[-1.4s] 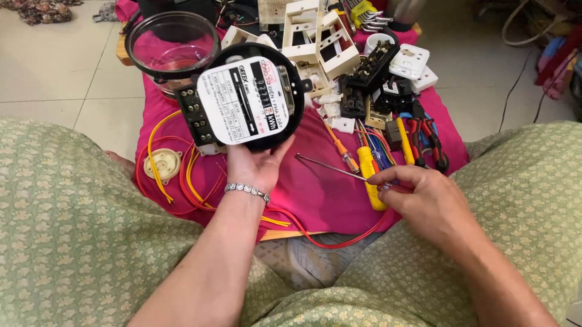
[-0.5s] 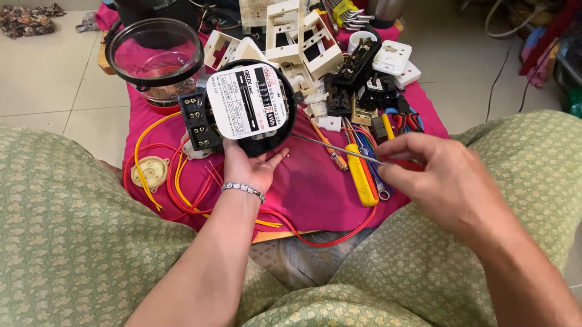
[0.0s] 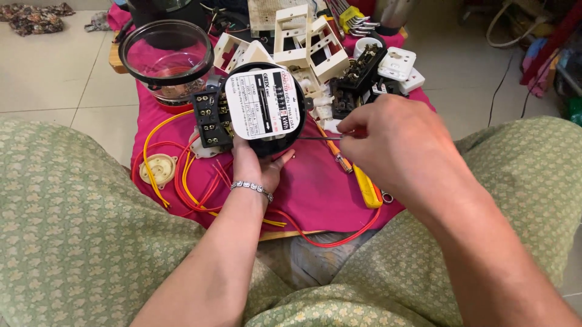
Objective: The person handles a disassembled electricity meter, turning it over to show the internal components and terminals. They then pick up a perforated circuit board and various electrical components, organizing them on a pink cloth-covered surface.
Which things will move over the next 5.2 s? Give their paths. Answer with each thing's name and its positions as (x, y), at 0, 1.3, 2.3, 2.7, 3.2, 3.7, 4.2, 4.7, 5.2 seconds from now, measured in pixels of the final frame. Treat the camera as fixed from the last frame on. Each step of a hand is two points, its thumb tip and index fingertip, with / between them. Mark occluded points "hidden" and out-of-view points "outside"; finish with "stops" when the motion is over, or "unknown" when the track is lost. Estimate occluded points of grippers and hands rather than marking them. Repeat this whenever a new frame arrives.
black electricity meter with white faceplate: (257, 109) (254, 109) (253, 106) (233, 100) (254, 101) (263, 98) (298, 98) (307, 95) (338, 114)
red-handled screwdriver: (350, 137) (373, 161) (353, 148) (317, 158) (320, 181) stops
left hand: (243, 127)/(260, 120) (242, 127)/(256, 123) (237, 115)/(255, 121) (217, 117)/(242, 120) (236, 116)/(258, 119) (243, 109)/(260, 114) (283, 117)/(291, 120) (264, 121)/(294, 125) (232, 104)/(290, 116)
right hand: (349, 142)/(348, 128) (374, 167)/(373, 157) (358, 161)/(352, 147) (318, 185)/(320, 164) (304, 121)/(321, 89) (305, 120)/(319, 100) (347, 115)/(338, 103) (356, 109)/(349, 97) (377, 106)/(370, 108)

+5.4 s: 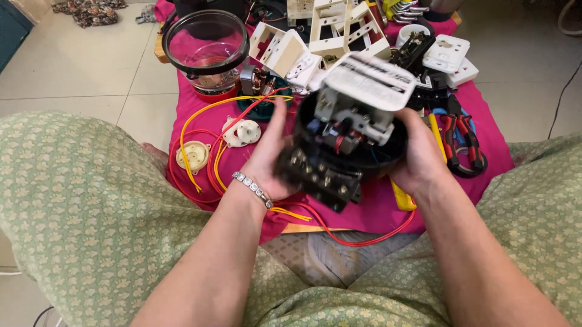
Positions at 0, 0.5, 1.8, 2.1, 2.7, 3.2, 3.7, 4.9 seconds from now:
black electricity meter with white faceplate: (350, 125) (321, 105) (342, 67) (337, 75) (331, 76) (333, 74) (329, 73) (341, 73)
left hand: (277, 96)/(330, 126) (255, 87)/(295, 92) (314, 133)/(313, 106) (311, 140)/(311, 111) (319, 141)/(306, 114) (312, 130)/(306, 110) (306, 125)/(308, 111) (300, 123)/(303, 110)
right hand: (392, 103)/(383, 106) (372, 103)/(344, 107) (361, 141)/(360, 106) (359, 145)/(358, 105) (355, 146)/(355, 104) (355, 143)/(355, 102) (354, 142)/(354, 104) (355, 141)/(362, 101)

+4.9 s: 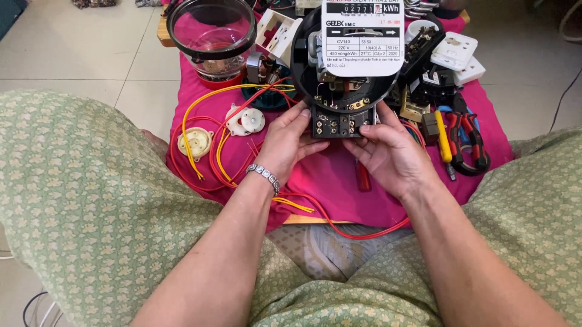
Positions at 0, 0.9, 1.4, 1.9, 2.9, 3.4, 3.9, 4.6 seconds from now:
black electricity meter with white faceplate: (352, 62) (357, 59) (366, 60) (365, 60) (381, 54) (373, 55) (364, 65) (349, 90)
left hand: (307, 111)/(310, 99) (312, 114)/(314, 103) (329, 116)/(323, 103) (336, 117)/(324, 101) (340, 122)/(332, 94) (331, 123)/(326, 98) (317, 128)/(319, 112) (340, 133)/(272, 67)
right hand: (364, 132)/(372, 92) (366, 129)/(371, 93) (379, 126)/(372, 106) (380, 121)/(369, 118) (378, 122)/(367, 124) (375, 122)/(369, 122) (404, 96)/(378, 92) (357, 122)/(376, 101)

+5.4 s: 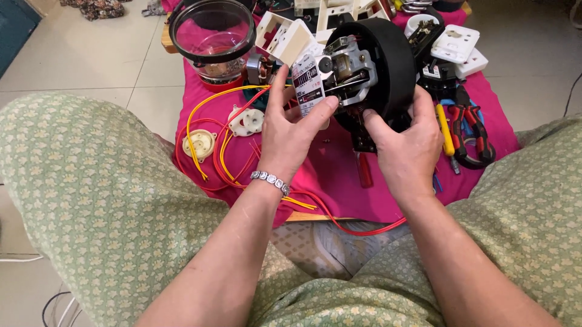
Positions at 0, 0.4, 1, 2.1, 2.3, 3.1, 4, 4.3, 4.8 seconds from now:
black electricity meter with white faceplate: (356, 77) (356, 78) (351, 78) (331, 101) (331, 101) (332, 103) (351, 98) (369, 89) (368, 90)
left hand: (337, 102)/(284, 68) (336, 103)/(289, 68) (276, 95)/(306, 103) (287, 93)/(291, 101) (288, 93)/(291, 101) (288, 94)/(292, 104) (301, 81)/(296, 83) (348, 100)/(316, 72) (359, 109)/(327, 72)
right hand: (370, 115)/(397, 88) (369, 114)/(398, 86) (367, 107)/(386, 89) (350, 129)/(355, 120) (349, 130)/(356, 122) (349, 130)/(356, 121) (366, 123)/(359, 119) (376, 129)/(356, 133) (376, 119)/(360, 134)

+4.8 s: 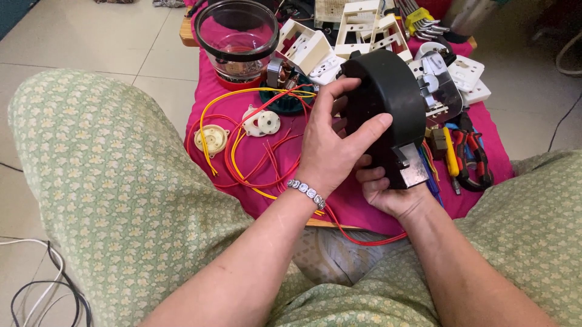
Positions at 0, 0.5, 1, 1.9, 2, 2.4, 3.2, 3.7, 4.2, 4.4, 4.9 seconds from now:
black electricity meter with white faceplate: (393, 104) (371, 104) (368, 103) (367, 106) stops
left hand: (388, 121)/(357, 83) (319, 77)/(319, 86) (338, 89)/(305, 85) (343, 98)/(306, 90) (346, 96)/(307, 87) (348, 92)/(308, 86) (348, 94)/(308, 86) (348, 94)/(307, 88) (349, 89)/(308, 85) stops
right hand: (393, 133)/(376, 146) (377, 133)/(383, 123) (380, 130)/(388, 114) (377, 132)/(386, 110) (377, 132)/(386, 109) (375, 134)/(386, 109) (374, 135)/(386, 111) (374, 135)/(385, 112) (373, 134)/(385, 111) (373, 135)/(387, 111) (376, 138)/(388, 115)

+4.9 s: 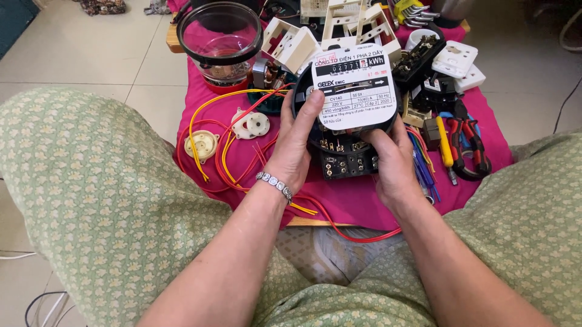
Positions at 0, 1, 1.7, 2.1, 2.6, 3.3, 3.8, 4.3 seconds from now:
black electricity meter with white faceplate: (347, 103) (347, 104) (323, 104) (322, 119) (324, 129) (318, 125) (308, 117) (334, 115)
left hand: (325, 83)/(290, 83) (321, 85)/(289, 84) (270, 89)/(293, 86) (273, 92)/(291, 87) (252, 148)/(263, 135) (261, 117)/(266, 103) (273, 96)/(273, 79) (292, 89)/(287, 68)
right hand: (363, 134)/(374, 109) (364, 133)/(373, 111) (351, 125)/(376, 92) (382, 100)/(382, 77) (387, 103)/(385, 78) (358, 127)/(375, 74) (368, 109)/(368, 91) (387, 109)/(376, 96)

